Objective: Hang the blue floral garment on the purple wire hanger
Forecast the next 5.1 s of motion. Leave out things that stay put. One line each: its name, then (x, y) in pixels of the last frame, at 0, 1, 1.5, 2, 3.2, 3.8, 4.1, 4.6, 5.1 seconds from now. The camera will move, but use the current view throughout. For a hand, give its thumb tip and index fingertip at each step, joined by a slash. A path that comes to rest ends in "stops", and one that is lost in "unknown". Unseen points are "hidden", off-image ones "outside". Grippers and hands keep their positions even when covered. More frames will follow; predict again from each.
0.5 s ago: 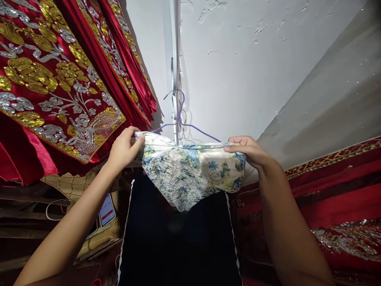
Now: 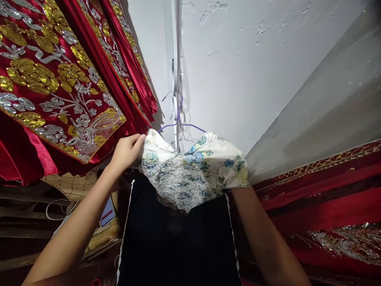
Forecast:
blue floral garment: (189, 168) (197, 167) (190, 162) (181, 208) (179, 164) (181, 165) (177, 163) (175, 162) (179, 163)
purple wire hanger: (179, 125) (186, 119) (188, 112) (155, 154) (173, 115) (170, 126) stops
left hand: (145, 139)/(137, 149) (149, 137)/(152, 132) (158, 126)/(161, 122) (165, 144)/(174, 149) (167, 171)/(167, 157) (174, 189)/(174, 197) (178, 190)/(180, 187) (177, 167)/(161, 168) (180, 145)/(164, 150)

